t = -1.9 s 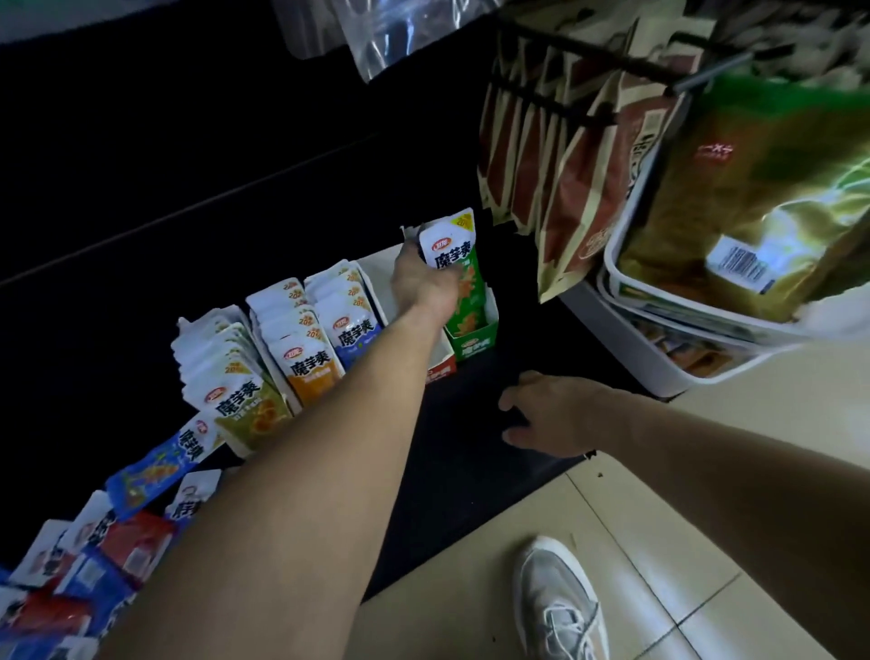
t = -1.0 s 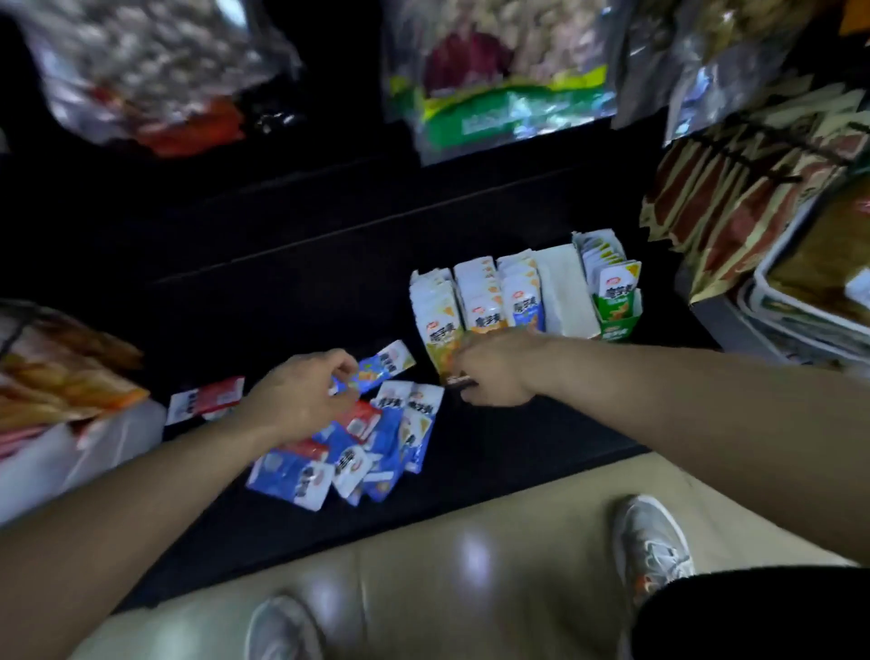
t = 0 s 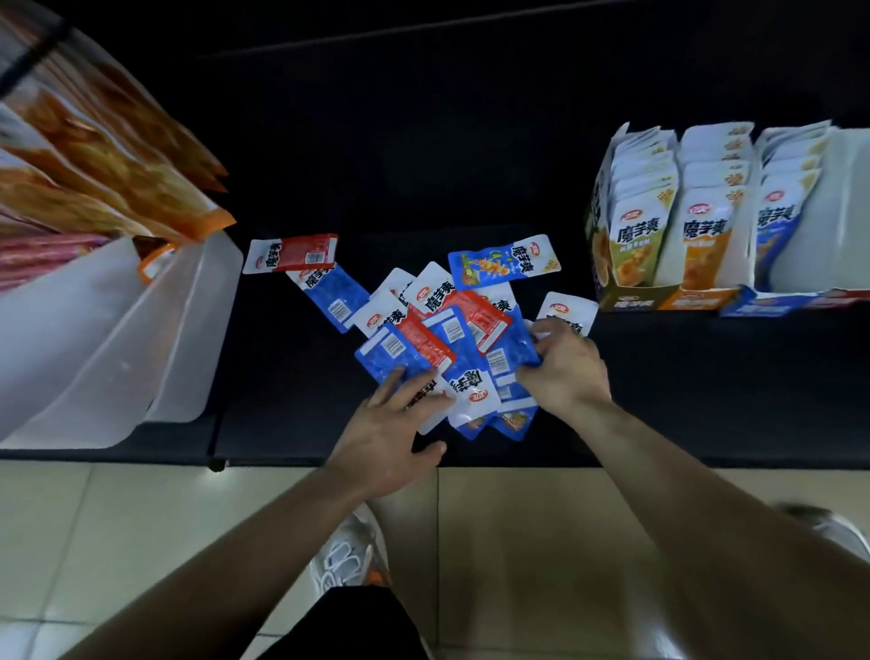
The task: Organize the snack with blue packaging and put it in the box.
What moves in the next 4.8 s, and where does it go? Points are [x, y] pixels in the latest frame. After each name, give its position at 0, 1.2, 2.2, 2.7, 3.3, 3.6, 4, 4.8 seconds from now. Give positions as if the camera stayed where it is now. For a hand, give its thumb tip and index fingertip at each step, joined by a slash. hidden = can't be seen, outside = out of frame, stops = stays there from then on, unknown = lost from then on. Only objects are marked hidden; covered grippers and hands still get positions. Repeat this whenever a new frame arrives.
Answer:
blue snack packet: [459, 361] [479, 363] [452, 364] [430, 348] hidden hidden hidden hidden
blue snack packet: [506, 343] [517, 346] [546, 335] [526, 317] [453, 360] [461, 370] [459, 369] [448, 367]
blue snack packet: [564, 320] [564, 320] [564, 320] [564, 320] [564, 320] [548, 328] [582, 315] [526, 343]
blue snack packet: hidden [534, 382] [534, 382] [534, 382] [534, 382] [534, 382] [561, 375] [550, 421]
left hand: [444, 442]/[450, 393] [504, 372]/[459, 364] [464, 360]/[465, 347] [454, 352]/[443, 337] [468, 371]/[459, 352] [474, 372]/[463, 355] [474, 368]/[459, 351] [464, 368]/[460, 355]
right hand: [519, 362]/[533, 330] [499, 403]/[520, 363] [561, 354]/[561, 341] [528, 350]/[528, 340] [544, 357]/[554, 338] [540, 362]/[579, 342] [594, 335]/[598, 341] [531, 373]/[533, 354]

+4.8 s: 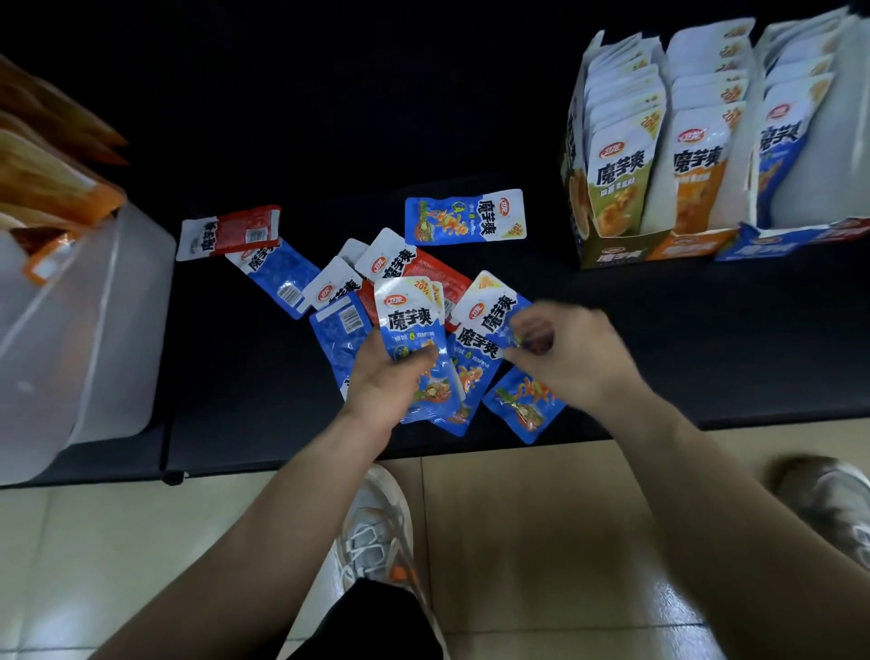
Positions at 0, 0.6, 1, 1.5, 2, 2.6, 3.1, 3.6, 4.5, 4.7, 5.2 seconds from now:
blue snack packet: [415, 347] [434, 345] hidden hidden hidden hidden hidden hidden hidden hidden hidden
blue snack packet: [499, 313] [509, 304] [439, 348] [447, 352] hidden hidden hidden hidden hidden hidden hidden
blue snack packet: [530, 397] [530, 397] [545, 378] [546, 356] [424, 350] [395, 355] hidden hidden hidden hidden hidden
blue snack packet: [468, 370] [468, 370] [468, 370] [468, 370] [477, 373] [486, 347] hidden hidden hidden hidden hidden
left hand: [433, 347]/[426, 333] [437, 309]/[435, 321] [446, 342]/[436, 326] [452, 343]/[441, 327] [433, 351]/[419, 327] [405, 351]/[391, 336] [670, 36]/[551, 62] unknown
right hand: [507, 346]/[509, 324] [515, 316]/[517, 318] [536, 385]/[612, 333] [563, 339]/[564, 333] [475, 314]/[503, 312] [493, 343]/[510, 322] outside unknown

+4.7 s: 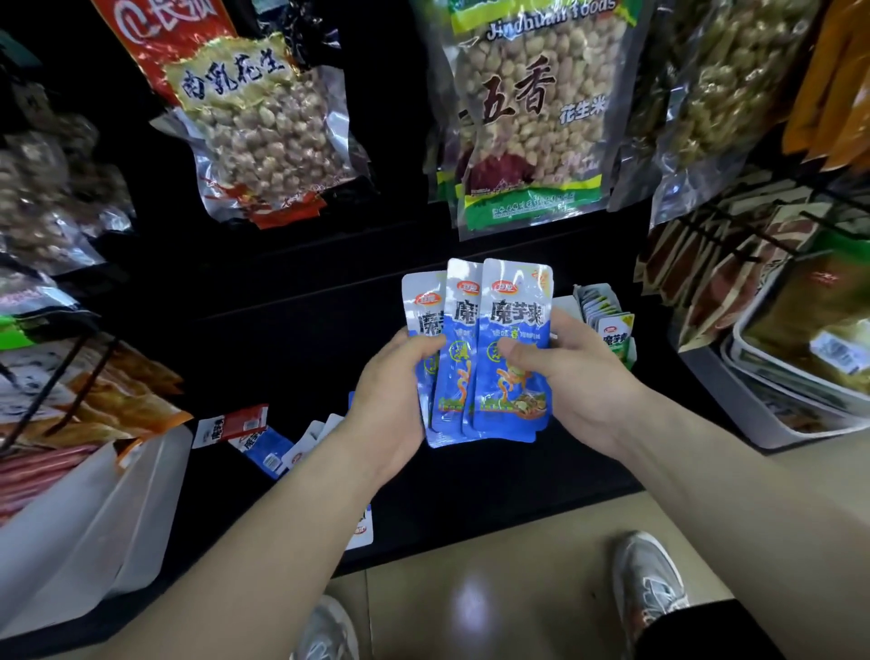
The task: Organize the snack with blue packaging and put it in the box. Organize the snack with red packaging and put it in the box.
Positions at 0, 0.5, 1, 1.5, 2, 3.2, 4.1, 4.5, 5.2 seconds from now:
blue snack packet: [461, 343] [479, 345] hidden hidden hidden hidden hidden hidden hidden
blue snack packet: [513, 347] [528, 342] [503, 360] [480, 391] [532, 337] [541, 366] stops
blue snack packet: [310, 490] [310, 490] [310, 490] [310, 490] [310, 490] [310, 490] [266, 508] [249, 496] [249, 496]
red snack packet: [356, 436] [356, 436] [356, 436] [356, 436] [356, 436] [356, 436] [383, 447] [392, 454] [408, 465]
red snack packet: [311, 457] [311, 457] [311, 457] [311, 457] [311, 457] [311, 457] [311, 457] [315, 464] [329, 467]
left hand: [450, 343]/[459, 331] [453, 346]/[447, 325] [511, 369]/[501, 354] [486, 395]/[472, 385] [539, 344]/[520, 334] [362, 455]/[361, 426] [304, 537]/[286, 517] [335, 485]/[311, 462] [333, 483]/[316, 455]
right hand: [498, 348]/[496, 327] [512, 349]/[512, 329] [517, 363]/[499, 352] [580, 410]/[583, 398] [620, 441]/[613, 427] [439, 425]/[444, 414] [389, 471]/[402, 441] [402, 473]/[406, 458] [402, 477]/[417, 459]

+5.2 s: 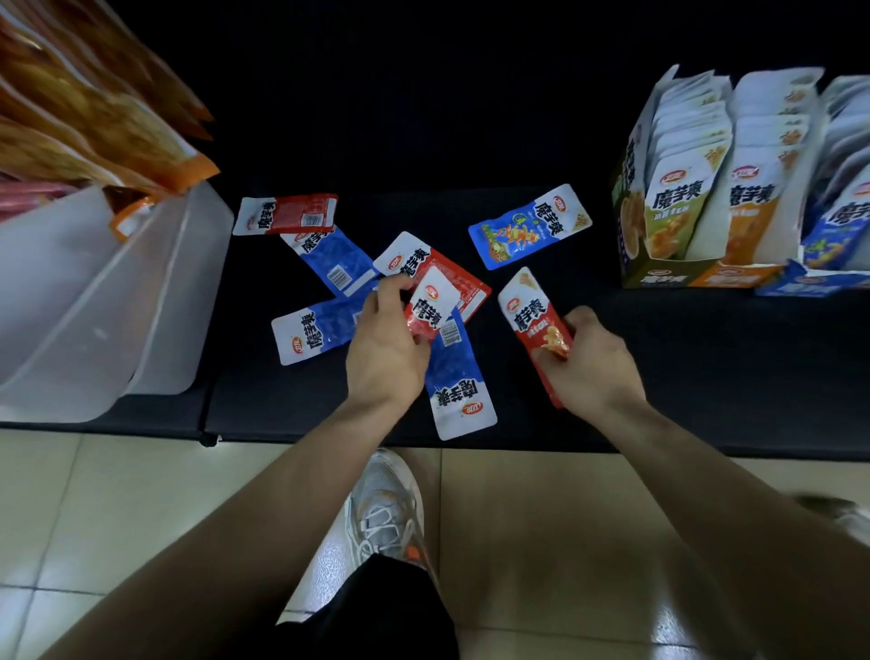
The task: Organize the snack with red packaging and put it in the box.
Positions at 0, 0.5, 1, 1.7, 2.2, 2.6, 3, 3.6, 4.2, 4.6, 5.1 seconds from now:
blue snack packet: [332, 259] [332, 259] [332, 259] [332, 259] [332, 259] [332, 259] [332, 259] [307, 361] [346, 341] stops
red snack packet: [540, 331] [559, 365] [458, 346] [369, 340] [358, 350] hidden hidden hidden hidden hidden hidden
red snack packet: [427, 308] [475, 376] [454, 351] hidden hidden hidden hidden hidden hidden hidden hidden
red snack packet: [435, 274] [435, 274] [435, 274] [426, 263] [429, 271] [358, 328] [413, 315] [482, 347] [510, 351] [533, 353] [555, 355]
red snack packet: [285, 214] [285, 214] [285, 214] [285, 214] [285, 214] [285, 214] [286, 214] [386, 291] [459, 320] [469, 295] [471, 298]
left hand: [427, 331]/[408, 285] [481, 377]/[450, 343] [469, 338]/[460, 328] [369, 324]/[365, 324] [354, 333]/[353, 328] [356, 317]/[361, 312] [322, 250]/[308, 226] [398, 317]/[373, 294] [457, 339]/[425, 302] [454, 326]/[432, 297] [467, 328]/[448, 309]
right hand: [534, 347]/[560, 326] [558, 371]/[576, 358] [460, 348]/[481, 360] [458, 300]/[457, 273] [433, 286]/[454, 277] [362, 323]/[384, 305] [409, 309]/[420, 292] [477, 338]/[491, 323] [508, 341]/[532, 328] [531, 338]/[562, 330] [557, 339]/[589, 335]

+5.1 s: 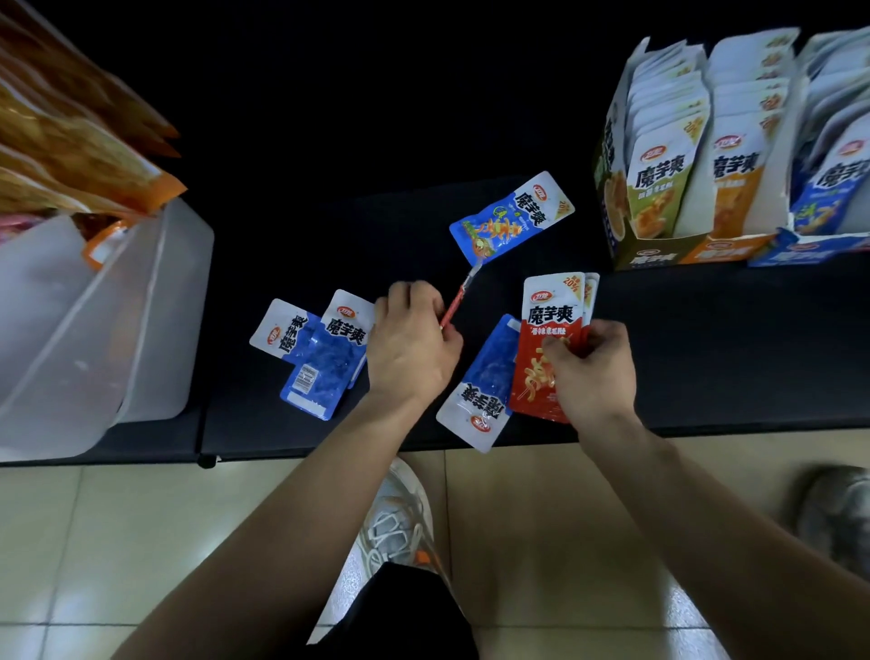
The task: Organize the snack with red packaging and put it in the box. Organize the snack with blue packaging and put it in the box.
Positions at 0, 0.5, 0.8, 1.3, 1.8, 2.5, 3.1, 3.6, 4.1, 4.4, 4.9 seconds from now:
blue snack packet: [328, 355] [328, 355] [328, 355] [328, 355] [328, 355] [328, 355] [328, 355] [328, 355] [328, 355] [328, 355] [340, 342]
red snack packet: [459, 295] [466, 315] [499, 326] [595, 240] outside outside outside outside stops
left hand: [457, 326]/[436, 308] [473, 344]/[430, 308] [497, 320]/[499, 324] [611, 243]/[599, 238] outside outside outside outside outside [750, 154]/[722, 128] [351, 401]/[331, 349]
right hand: [549, 330]/[581, 323] [561, 339]/[590, 329] [552, 331]/[568, 319] [617, 210]/[604, 199] outside outside outside outside outside outside [487, 431]/[477, 379]

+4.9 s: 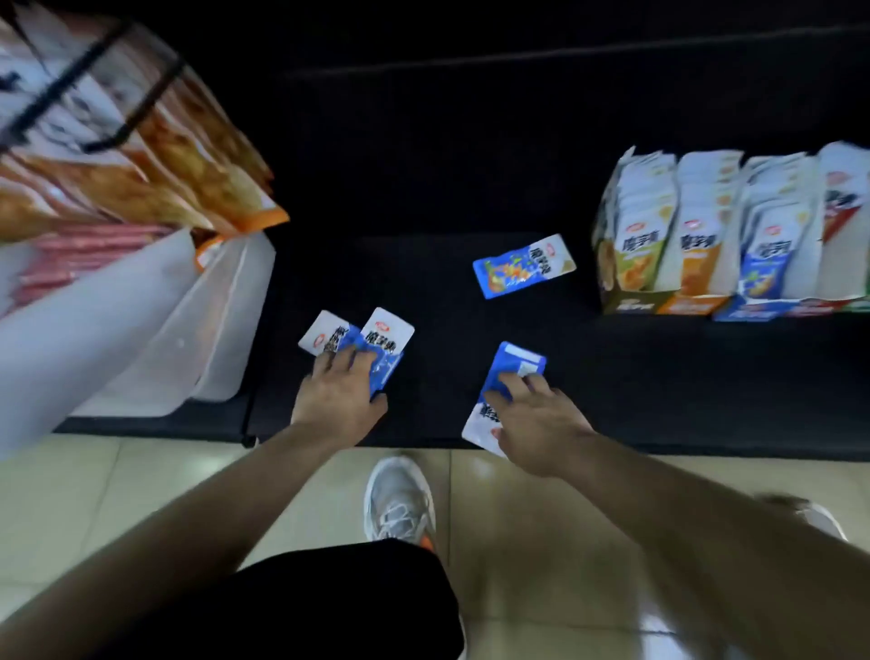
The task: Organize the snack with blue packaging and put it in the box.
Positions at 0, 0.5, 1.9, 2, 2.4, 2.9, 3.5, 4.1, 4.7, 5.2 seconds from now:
blue snack packet: [523, 265] [523, 265] [523, 265] [523, 265] [523, 265] [523, 265] [523, 265] [523, 265] [524, 267] [515, 364]
blue snack packet: [379, 348] [403, 381] [435, 404] [434, 404] [439, 397] [366, 363] [378, 385] [404, 383] hidden hidden
blue snack packet: [334, 339] [334, 339] [334, 339] [334, 339] [334, 339] [334, 339] [437, 345] [460, 371] [421, 369] [430, 386]
blue snack packet: [503, 395] [485, 408] [517, 358] [519, 358] [490, 395] [362, 372] [373, 398] [400, 391] hidden hidden
left hand: [384, 397]/[370, 354] [406, 415]/[387, 380] [428, 413]/[402, 372] [430, 414]/[403, 376] [438, 390]/[439, 391] [365, 360]/[353, 351] [375, 384]/[360, 381] [402, 376]/[398, 374] [424, 357]/[414, 354] [432, 370]/[421, 367]
right hand: [494, 430]/[488, 390] [511, 449]/[494, 407] [514, 396]/[539, 354] [516, 398]/[549, 347] [504, 386]/[503, 396] [426, 371]/[417, 345] [456, 371]/[459, 342] [469, 371]/[484, 364] [475, 308]/[488, 272] [511, 400]/[536, 361]

